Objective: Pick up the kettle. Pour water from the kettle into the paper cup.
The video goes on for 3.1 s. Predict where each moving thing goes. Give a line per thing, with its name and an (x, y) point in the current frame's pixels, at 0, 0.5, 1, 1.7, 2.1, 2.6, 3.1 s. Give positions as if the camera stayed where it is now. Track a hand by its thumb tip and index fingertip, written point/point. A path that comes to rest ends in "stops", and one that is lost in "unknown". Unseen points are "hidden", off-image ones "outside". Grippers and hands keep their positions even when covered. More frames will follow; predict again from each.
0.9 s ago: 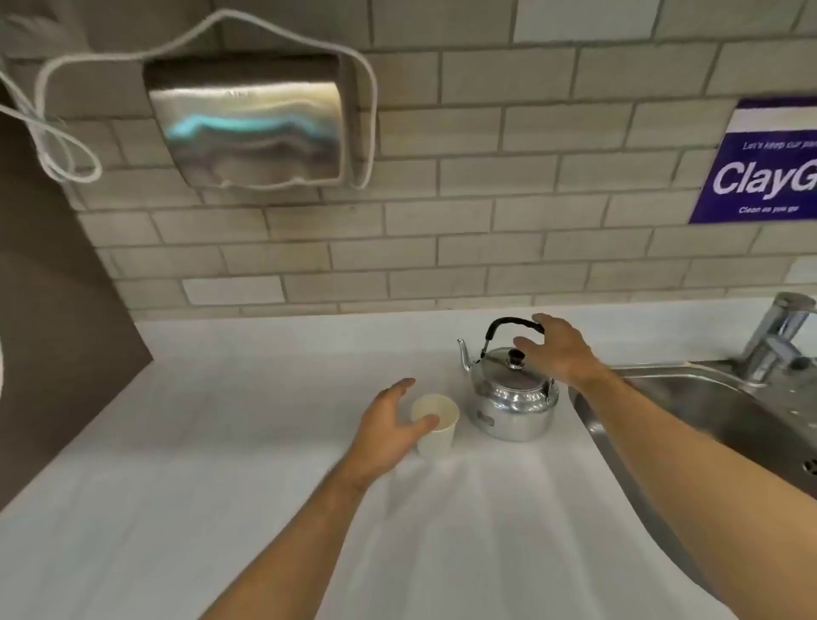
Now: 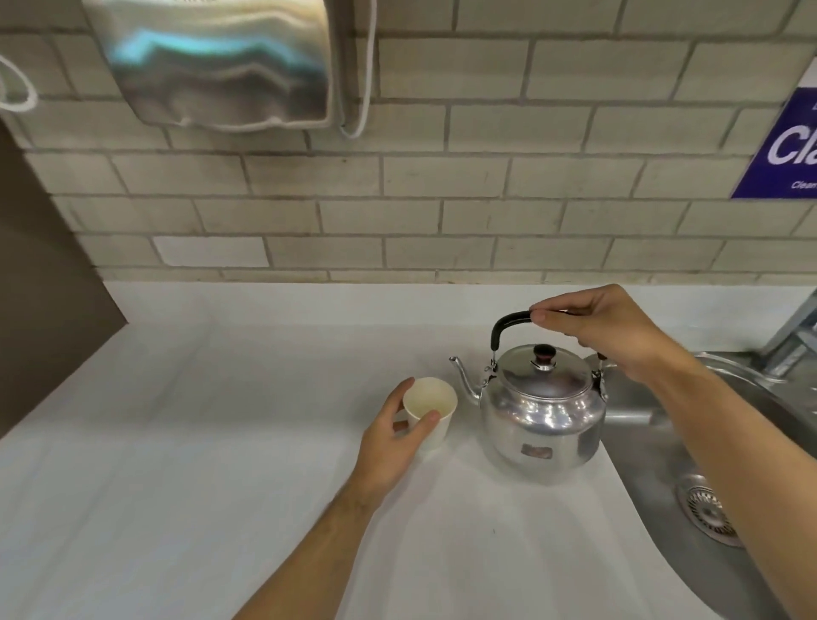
silver metal kettle with black handle: (543, 412) (553, 418) (559, 418) (560, 412) (560, 409) (561, 407) (549, 431)
right hand: (534, 318)/(531, 310) (512, 333)/(506, 323) (507, 337)/(498, 326) (499, 334)/(492, 326) (494, 332)/(488, 325) (490, 331)/(485, 323) (532, 338)/(530, 330)

